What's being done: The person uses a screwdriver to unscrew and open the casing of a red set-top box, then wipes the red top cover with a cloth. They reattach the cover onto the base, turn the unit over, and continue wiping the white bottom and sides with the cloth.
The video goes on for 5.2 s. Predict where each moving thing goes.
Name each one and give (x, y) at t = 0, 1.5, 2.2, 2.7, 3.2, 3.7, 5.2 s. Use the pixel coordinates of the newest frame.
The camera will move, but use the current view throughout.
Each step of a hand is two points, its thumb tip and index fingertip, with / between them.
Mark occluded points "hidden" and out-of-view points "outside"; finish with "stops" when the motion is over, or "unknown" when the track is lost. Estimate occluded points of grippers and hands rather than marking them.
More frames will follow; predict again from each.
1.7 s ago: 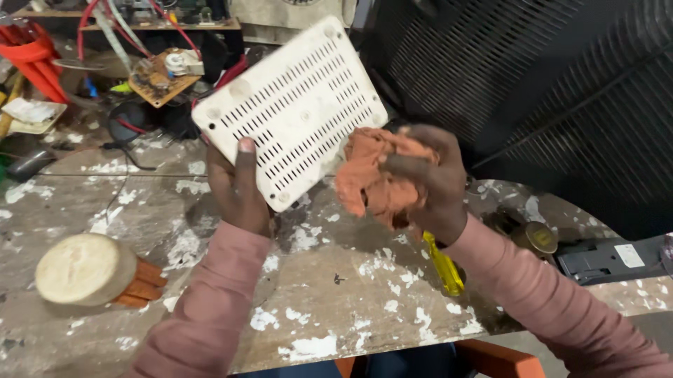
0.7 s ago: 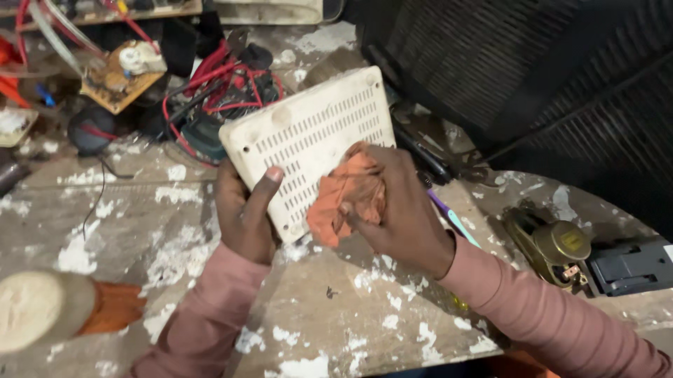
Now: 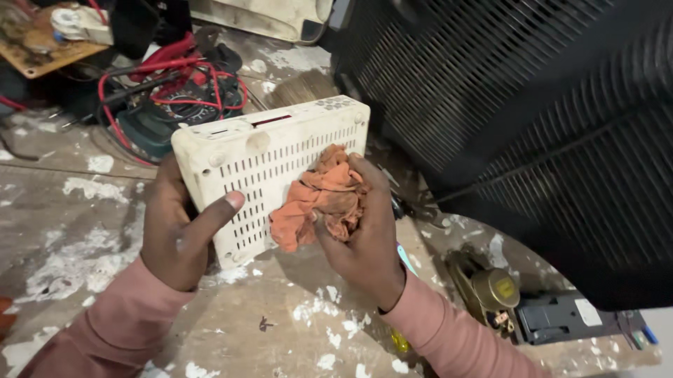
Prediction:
orange cloth: (321, 200) (285, 240) (291, 235) (282, 259) (280, 288) (277, 295) (336, 193)
left hand: (236, 198)/(225, 150) (204, 171)/(207, 148) (202, 168)/(207, 139) (200, 169)/(203, 140) (202, 168)/(205, 138) (200, 168)/(206, 138) (206, 172)/(210, 140)
right hand: (317, 216)/(354, 161) (282, 258)/(292, 203) (293, 252)/(306, 195) (285, 274)/(279, 215) (284, 303)/(252, 233) (275, 311)/(261, 229) (326, 202)/(367, 158)

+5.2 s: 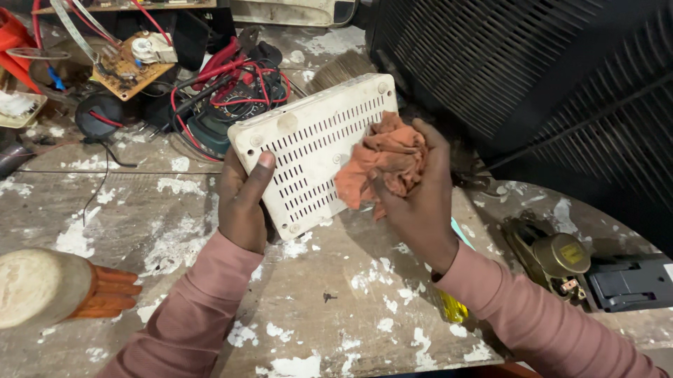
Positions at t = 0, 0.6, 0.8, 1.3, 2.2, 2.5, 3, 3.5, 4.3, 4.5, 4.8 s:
white set-top box: (316, 152) (320, 156) (325, 160) (336, 162) (329, 164) (334, 156) (335, 158) (335, 162) (368, 168) stops
orange cloth: (384, 163) (382, 163) (408, 147) (379, 176) (414, 146) (348, 218) (376, 178) (399, 155) (364, 223) (350, 236) (339, 241)
left hand: (268, 156)/(268, 128) (260, 164)/(268, 130) (271, 174)/(275, 134) (290, 200)/(284, 147) (290, 191)/(285, 142) (281, 180)/(280, 133) (290, 185)/(285, 137) (291, 187)/(284, 137) (326, 238)/(305, 170) (318, 244)/(306, 169) (315, 244)/(301, 168)
right hand: (375, 173)/(411, 126) (372, 174)/(408, 127) (395, 147)/(435, 122) (378, 180)/(409, 146) (403, 152)/(437, 122) (351, 225)/(352, 181) (373, 183)/(400, 140) (386, 170)/(422, 130) (344, 225)/(386, 193) (342, 255)/(353, 220) (335, 258)/(334, 227)

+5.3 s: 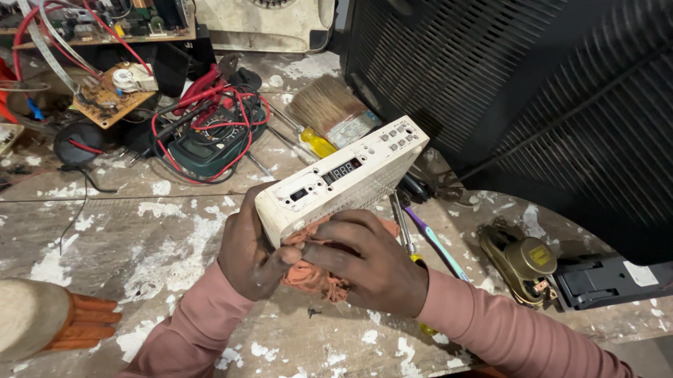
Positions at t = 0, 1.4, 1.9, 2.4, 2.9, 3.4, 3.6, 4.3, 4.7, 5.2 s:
white set-top box: (344, 181) (336, 179) (289, 164) (277, 157) (285, 163) (285, 161) (288, 159) (296, 152) (301, 159) (297, 151)
orange cloth: (316, 262) (314, 262) (310, 250) (330, 226) (315, 230) (333, 237) (352, 226) (348, 226) (327, 249) (330, 238)
left hand: (300, 254)/(282, 184) (298, 230)/(283, 180) (223, 171)/(231, 145) (192, 167)/(235, 140) (203, 168)/(243, 156) (197, 169)/(246, 151) (201, 167)/(248, 149) (211, 170)/(252, 148) (215, 171)/(257, 150) (219, 173)/(260, 152)
right hand: (339, 271)/(302, 253) (322, 272)/(300, 240) (326, 264)/(305, 232) (325, 244)/(337, 205) (318, 233)/(314, 212) (331, 258)/(346, 215) (334, 240)/(372, 203) (351, 235)/(362, 198) (329, 269)/(333, 237) (325, 249)/(330, 215)

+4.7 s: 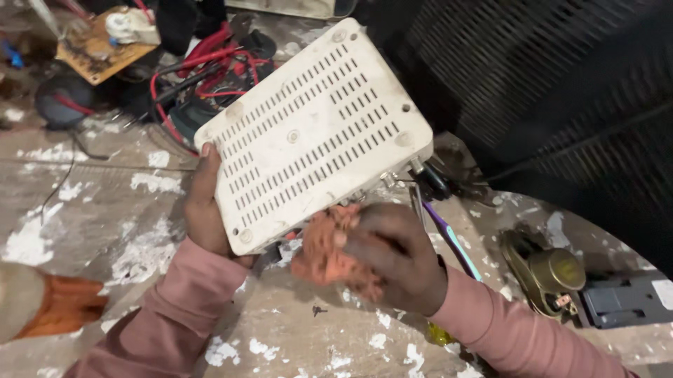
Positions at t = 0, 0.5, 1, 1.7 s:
orange cloth: (334, 250) (338, 236) (350, 223) (347, 224)
right hand: (334, 271)/(344, 238) (331, 247)/(342, 211) (342, 233)/(354, 197) (334, 243)/(346, 204)

